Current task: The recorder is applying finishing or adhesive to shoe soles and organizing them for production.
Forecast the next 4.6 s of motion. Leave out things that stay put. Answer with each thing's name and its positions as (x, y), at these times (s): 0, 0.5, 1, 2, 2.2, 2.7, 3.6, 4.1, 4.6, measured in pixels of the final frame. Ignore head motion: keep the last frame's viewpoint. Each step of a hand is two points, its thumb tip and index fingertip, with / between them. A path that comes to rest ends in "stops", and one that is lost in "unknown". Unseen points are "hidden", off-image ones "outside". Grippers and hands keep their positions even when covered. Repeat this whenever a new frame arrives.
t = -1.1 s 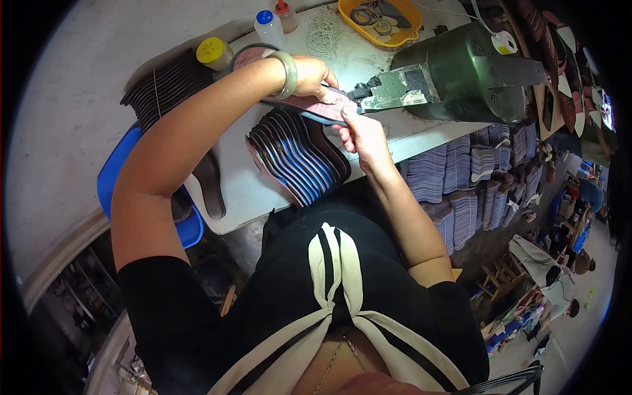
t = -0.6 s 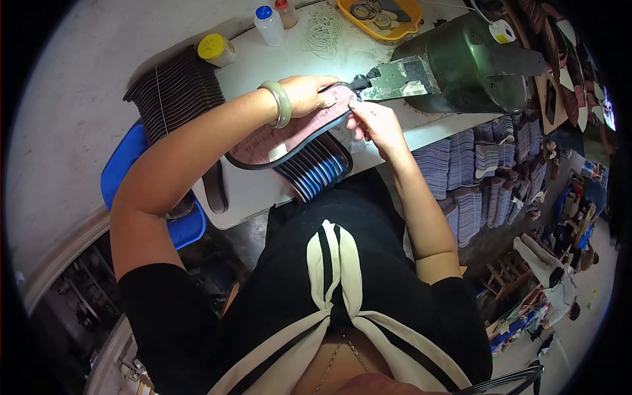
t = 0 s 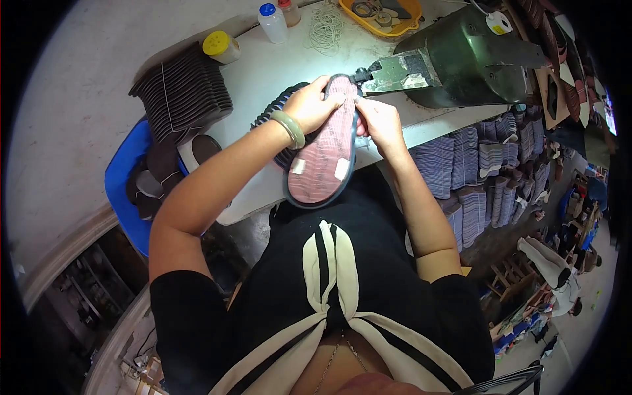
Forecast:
pink shoe sole with dark edging: (327, 146) (352, 133) (347, 105) (323, 90) (323, 93) (312, 122) (345, 105) (293, 97) (268, 131)
left hand: (339, 99)/(334, 82) (346, 88)/(327, 74) (331, 60)/(311, 51) (329, 88)/(337, 74) (326, 87)/(329, 74) (325, 93)/(317, 79) (336, 73)/(311, 66) (295, 97)/(276, 89) (273, 125)/(265, 122)
right hand: (357, 101)/(353, 116) (374, 156)/(357, 159) (354, 148)/(340, 151) (346, 107)/(339, 120) (346, 105)/(341, 121) (350, 89)/(345, 107) (361, 131)/(352, 119) (319, 129)/(311, 120) (295, 151)/(281, 140)

